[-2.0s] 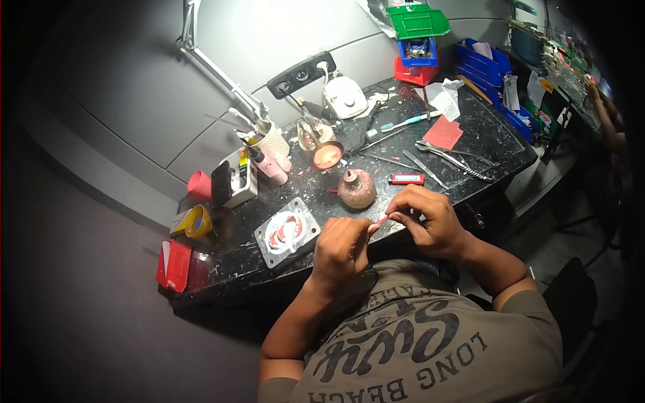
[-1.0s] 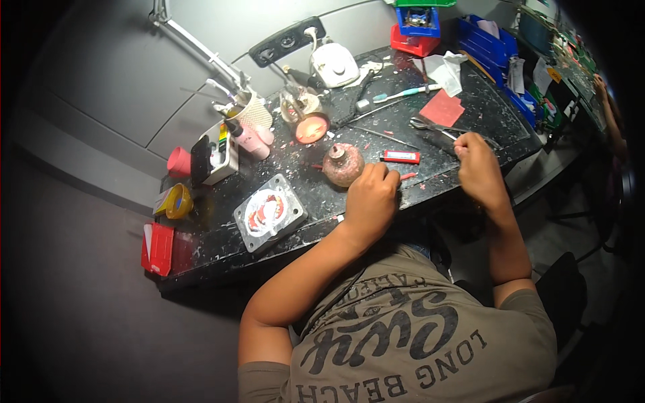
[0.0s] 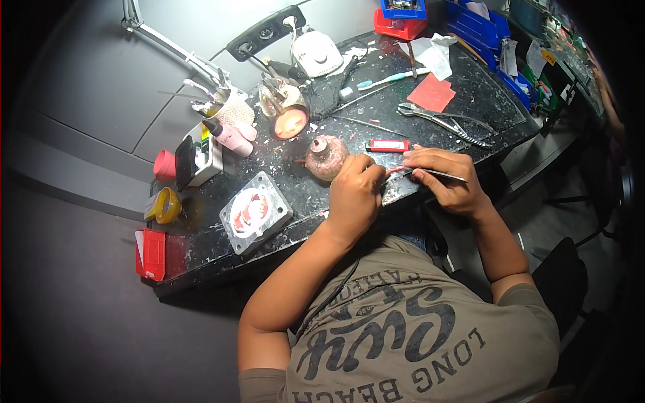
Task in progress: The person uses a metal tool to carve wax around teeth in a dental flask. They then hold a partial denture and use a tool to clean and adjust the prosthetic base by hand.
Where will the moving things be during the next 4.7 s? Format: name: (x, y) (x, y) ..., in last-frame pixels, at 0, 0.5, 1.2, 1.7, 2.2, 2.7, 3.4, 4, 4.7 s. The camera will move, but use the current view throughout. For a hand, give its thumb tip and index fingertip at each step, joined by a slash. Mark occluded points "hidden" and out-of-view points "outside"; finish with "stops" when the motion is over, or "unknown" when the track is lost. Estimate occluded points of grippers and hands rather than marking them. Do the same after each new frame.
thin pink wax strip: (393, 170) (394, 171) (390, 158) (377, 179) (363, 204) (345, 207) (257, 185) (228, 188) (244, 189)
metal wax knife: (435, 173) (435, 178) (423, 141) (403, 168) stops
red lighter: (388, 145) (388, 145) (388, 145) (388, 145) (388, 145) (388, 145) (383, 140) (339, 131) (341, 135)
square metal dental flask: (255, 212) (255, 212) (255, 212) (255, 212) (255, 212) (255, 212) (255, 212) (272, 205) (288, 205)
left hand: (385, 172)/(383, 171) (384, 172)/(383, 171) (377, 164)/(373, 162) (374, 185)/(367, 174) (355, 210)/(354, 205) (329, 207)/(326, 213) (242, 197)/(248, 202) (220, 195)/(232, 197) (235, 201)/(247, 201)
right hand: (417, 170)/(409, 159) (416, 176)/(406, 166) (428, 126)/(443, 130) (386, 172)/(384, 173) (378, 204)/(370, 200) (363, 203)/(362, 198) (385, 140)/(387, 129) (335, 122)/(351, 128) (336, 117)/(353, 126)

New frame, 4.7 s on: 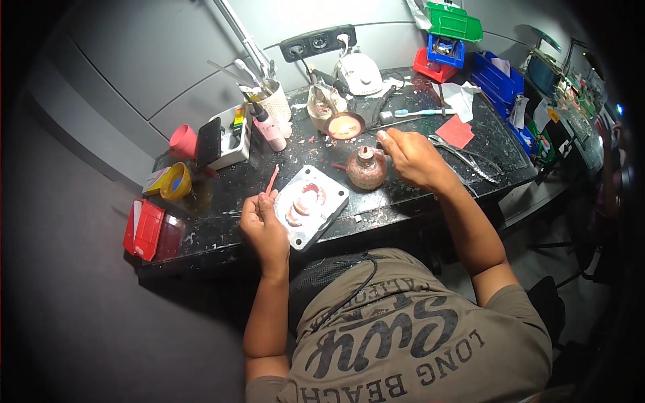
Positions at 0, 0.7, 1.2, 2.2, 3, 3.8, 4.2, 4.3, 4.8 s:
thin pink wax strip: (272, 180) (352, 220) (362, 202) (389, 144) (392, 145) (387, 147) (390, 150) (387, 152) (372, 191)
red lighter: (382, 150) (421, 155) stops
left hand: (261, 190)/(272, 194) (329, 222)/(329, 219) (330, 221)/(313, 205) (496, 362)/(528, 262) (529, 317)/(535, 258) (524, 317)/(530, 255) (333, 169)/(323, 165) (317, 169)/(310, 165) (356, 189)/(354, 186)
right hand: (381, 133)/(389, 146) (370, 220)/(371, 210) (382, 203)/(383, 195) (405, 146)/(406, 142) (410, 150)/(410, 144) (409, 151)/(409, 146) (406, 156)/(409, 151) (405, 158)/(407, 154) (386, 196)/(388, 184)

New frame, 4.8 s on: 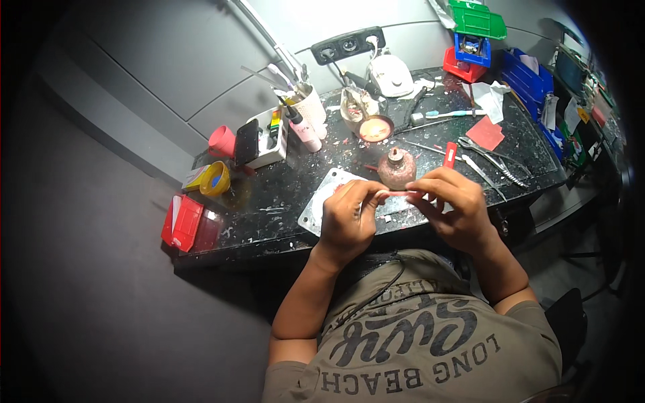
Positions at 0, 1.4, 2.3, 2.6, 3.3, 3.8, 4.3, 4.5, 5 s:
thin pink wax strip: (399, 193) (396, 207) (395, 207) (398, 206) (402, 201) (405, 202) (407, 202) stops
left hand: (384, 191)/(383, 189) (383, 208)/(390, 204) (394, 201)/(395, 208) (387, 201)/(386, 209) (390, 198)/(390, 206) (394, 199)/(392, 208) (395, 201)/(394, 207) stops
right hand: (412, 199)/(414, 188) (406, 210)/(405, 204) (407, 212)/(406, 201) (462, 98)/(465, 93) (465, 52)/(465, 46) (464, 48)/(465, 44) (462, 49)/(464, 44) (462, 50)/(468, 47) (467, 43)/(472, 46)

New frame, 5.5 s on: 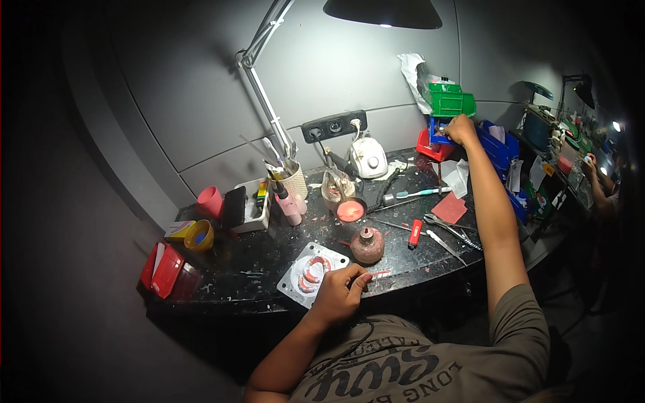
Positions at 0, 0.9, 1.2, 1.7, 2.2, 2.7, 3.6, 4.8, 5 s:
thin pink wax strip: (379, 274) (380, 275) (382, 279) (401, 293) (390, 285) (371, 271) (374, 274) (357, 269) (360, 271)
pink partial denture: hidden (444, 128) (436, 167) (395, 267) (384, 278) (371, 275) (372, 280) (383, 283) (383, 285)
left hand: (367, 273)/(366, 278) (369, 274)/(366, 280) (371, 278)/(370, 283) (387, 291)/(389, 290) (374, 284)/(383, 288) (354, 270)/(365, 280) (359, 274)/(369, 281) (344, 270)/(363, 269) (347, 272)/(365, 272)
right hand: (444, 126)/(449, 130) (450, 118)/(446, 123) (449, 148)/(441, 159) (386, 245)/(393, 257) (376, 264)/(382, 268) (395, 290)/(389, 264) (396, 286)/(394, 274) (400, 269)/(395, 264) (400, 270)/(395, 265)

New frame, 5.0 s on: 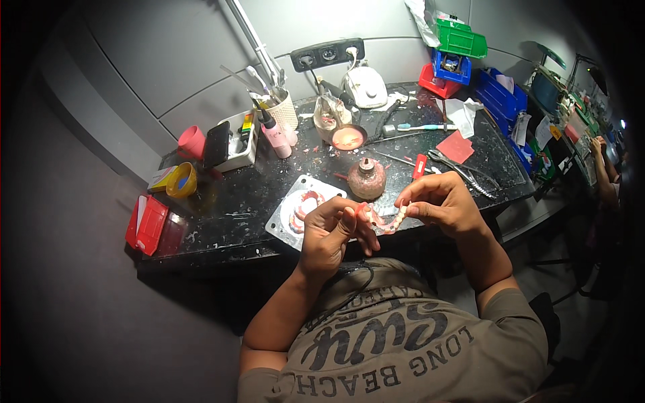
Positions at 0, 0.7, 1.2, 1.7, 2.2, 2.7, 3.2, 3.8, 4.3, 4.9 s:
thin pink wax strip: (360, 208) (363, 214) (361, 214) (362, 211) (381, 223) (382, 223) (374, 226) (374, 222) (387, 221) (389, 218)
pink partial denture: (386, 225) (388, 229) (388, 229) (381, 217) (383, 243) (383, 244) (378, 244) (377, 240) (386, 243) (385, 242)
left hand: (345, 209)/(366, 209) (347, 212)/(368, 216) (346, 211)/(368, 217) (348, 212)/(368, 217) (363, 222)/(376, 231) (363, 222)/(375, 233) (358, 223)/(369, 235) (359, 218)/(372, 226) (369, 220)/(379, 232) (370, 219)/(380, 228)
right hand: (405, 208)/(399, 202) (405, 210)/(397, 203) (406, 211)/(398, 203) (406, 225)/(401, 208) (392, 225)/(386, 202) (394, 225)/(389, 208) (427, 128)/(426, 118) (445, 64)/(448, 62) (398, 234)/(387, 215) (398, 221)/(387, 208)

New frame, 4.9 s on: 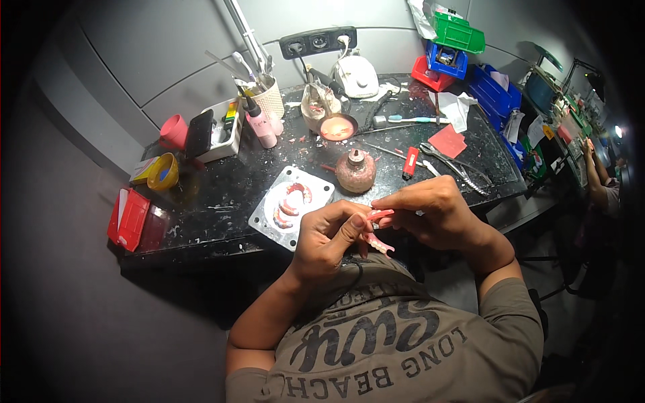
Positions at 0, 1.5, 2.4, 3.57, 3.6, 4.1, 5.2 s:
thin pink wax strip: (380, 215) (371, 220) (344, 202) (337, 196) (337, 196) (337, 195) (329, 197)
pink partial denture: (375, 239) (367, 232) (381, 217) (389, 213) (389, 213) (390, 212) (395, 208)
left hand: (359, 216)/(370, 224) (354, 223)/(363, 220) (327, 208)/(344, 207) unknown
right hand: (388, 217)/(378, 203) (381, 216)/(382, 205) (394, 206)/(397, 192) (404, 199)/(407, 185) (404, 199)/(407, 185) (405, 198)/(410, 184) (409, 193)/(415, 180)

